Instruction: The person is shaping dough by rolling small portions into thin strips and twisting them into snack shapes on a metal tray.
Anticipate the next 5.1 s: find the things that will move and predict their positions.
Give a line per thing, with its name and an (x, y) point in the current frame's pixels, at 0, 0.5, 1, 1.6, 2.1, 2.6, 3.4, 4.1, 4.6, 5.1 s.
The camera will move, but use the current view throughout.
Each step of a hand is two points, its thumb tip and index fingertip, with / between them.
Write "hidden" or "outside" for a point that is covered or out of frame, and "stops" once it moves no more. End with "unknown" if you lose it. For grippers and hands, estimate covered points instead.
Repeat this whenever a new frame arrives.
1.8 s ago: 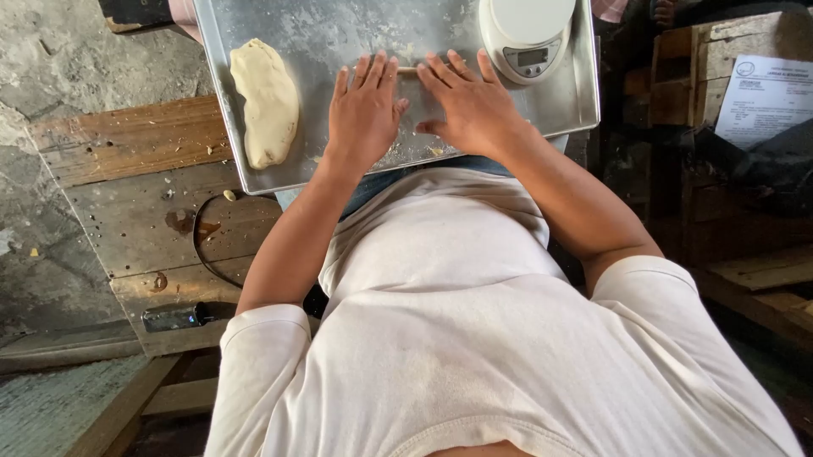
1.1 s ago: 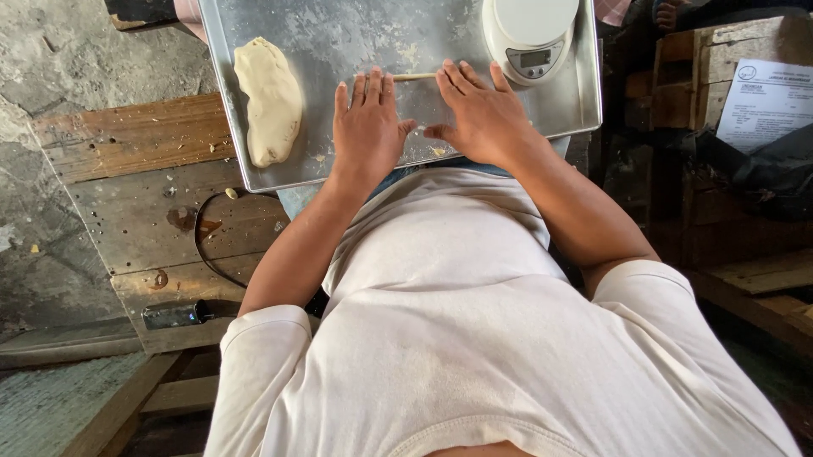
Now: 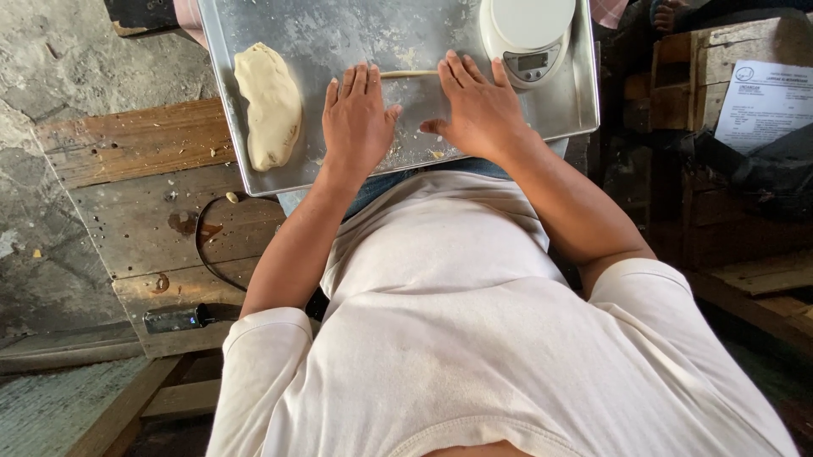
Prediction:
thin dough strip: (409, 74) (412, 78) (413, 88) (413, 90) (416, 90) (423, 100) (414, 111) (412, 102) stops
left hand: (396, 107)/(373, 66) (388, 107)/(372, 72) (355, 100)/(358, 99) (407, 119)/(403, 104) (403, 116)/(411, 96) (406, 89)/(410, 90) (399, 117)/(392, 115) (395, 105)/(393, 99) (391, 112)/(393, 109) (385, 114)/(388, 109)
right hand: (417, 125)/(443, 60) (425, 130)/(448, 69) (465, 88)/(461, 77) (424, 111)/(426, 110) (411, 125)/(418, 117) (438, 123)/(426, 120) (436, 115)/(431, 108) (429, 94)/(456, 120) (429, 89)/(463, 115) (433, 103)/(431, 104)

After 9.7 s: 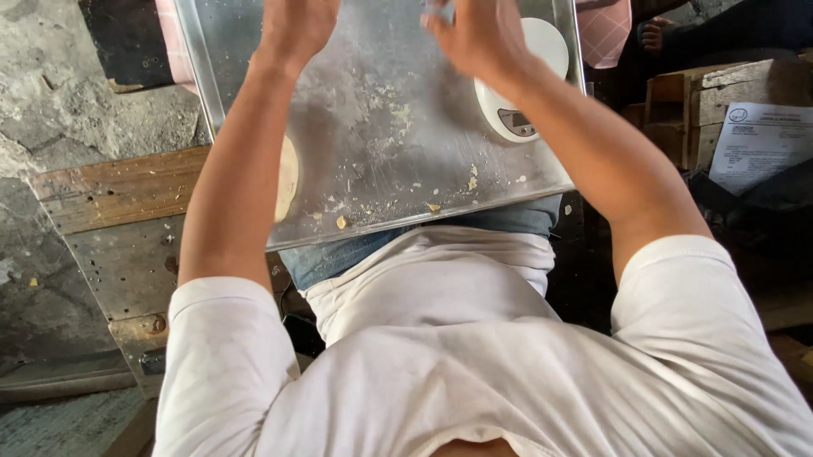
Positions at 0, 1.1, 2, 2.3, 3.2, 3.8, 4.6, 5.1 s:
large dough lump: (286, 178) (269, 198) (269, 219) (264, 228) (268, 287) stops
small dough piece: hidden hidden hidden (272, 136) (415, 170) (411, 158) (405, 161) (432, 147)
left hand: (342, 9)/outside (274, 143)/(244, 120) (274, 136)/(271, 130) (275, 142)/(274, 132) (259, 137)/(244, 101) (403, 168)/(407, 150) (404, 170)/(404, 163) (389, 162)/(388, 162)
right hand: (428, 18)/(444, 10) (408, 203)/(410, 194) (277, 131)/(276, 118) (291, 135)/(299, 140) (416, 172)/(408, 169) (411, 157)/(410, 154) (402, 163)/(407, 161) (430, 149)/(428, 148)

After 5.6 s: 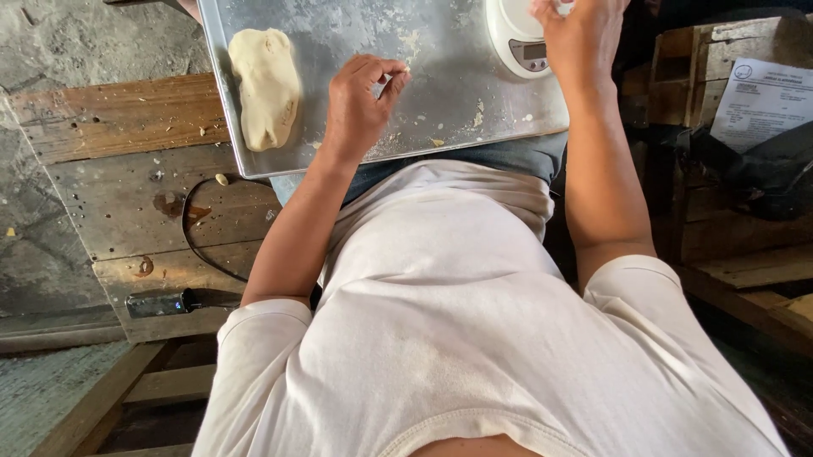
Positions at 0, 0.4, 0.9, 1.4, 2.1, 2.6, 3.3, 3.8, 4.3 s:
left hand: (406, 74)/(405, 69) (367, 57)/(362, 48) (249, 31)/(248, 26) (257, 28)/(253, 29) (257, 22)/(258, 21) (401, 108)/(398, 88) (399, 101)/(400, 96) (404, 105)/(405, 102) (405, 105)/(405, 104)
right hand: (535, 7)/(549, 4) outside/(609, 12) outside/(591, 5) outside/(591, 6) outside/(589, 6) (410, 107)/(403, 100) (492, 31)/(487, 34) outside (614, 9)/(610, 14)

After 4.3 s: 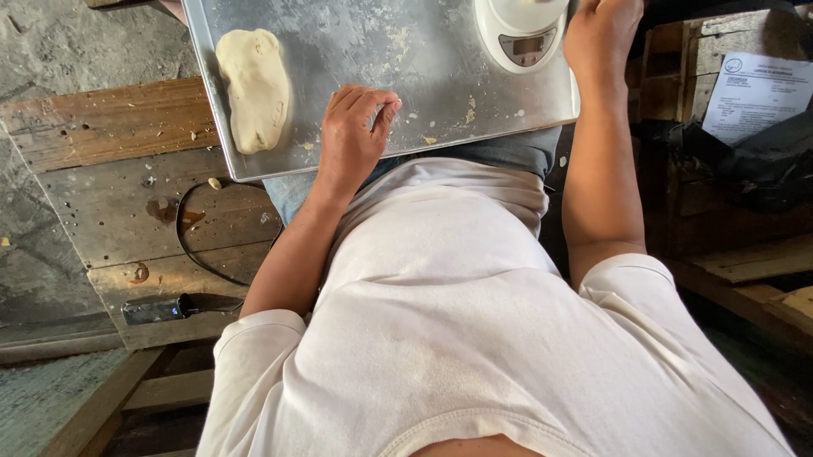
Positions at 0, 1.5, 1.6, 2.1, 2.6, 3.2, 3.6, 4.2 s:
small dough piece: (528, 1) outside outside (480, 6) (434, 51) (409, 54) stops
left hand: (396, 103)/(395, 102) (252, 42)/(259, 33) (241, 39)/(251, 32) (254, 45)/(250, 28) (254, 45)/(236, 14) (411, 65)/(408, 54) (406, 72)/(404, 59) (410, 71)/(400, 55)
right hand: (604, 1)/(601, 6) outside outside outside (430, 54)/(429, 41) (406, 55)/(411, 44) (408, 60)/(410, 62) (413, 50)/(407, 61)

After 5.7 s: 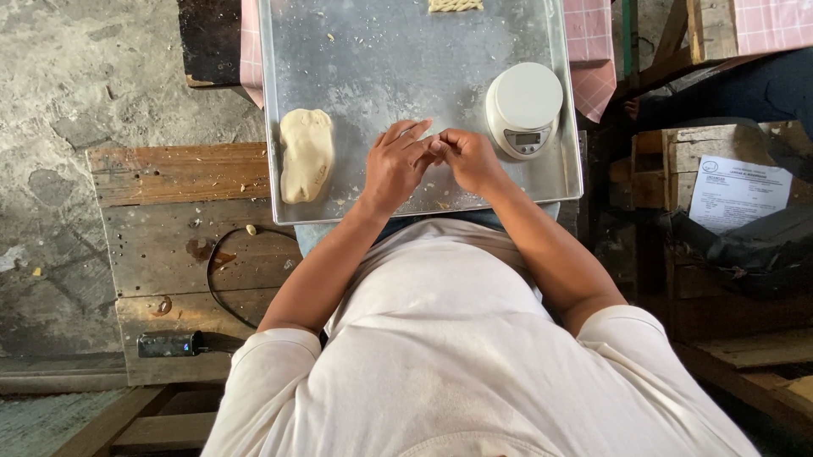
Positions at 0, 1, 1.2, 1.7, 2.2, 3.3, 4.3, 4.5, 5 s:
right hand: (430, 140)/(430, 154) (436, 144)/(434, 129) (433, 140)/(436, 142) (430, 143)/(429, 148) (434, 148)/(428, 137) (433, 146)/(433, 159) (440, 141)/(434, 145) (435, 139)/(424, 143) (435, 139)/(428, 153)

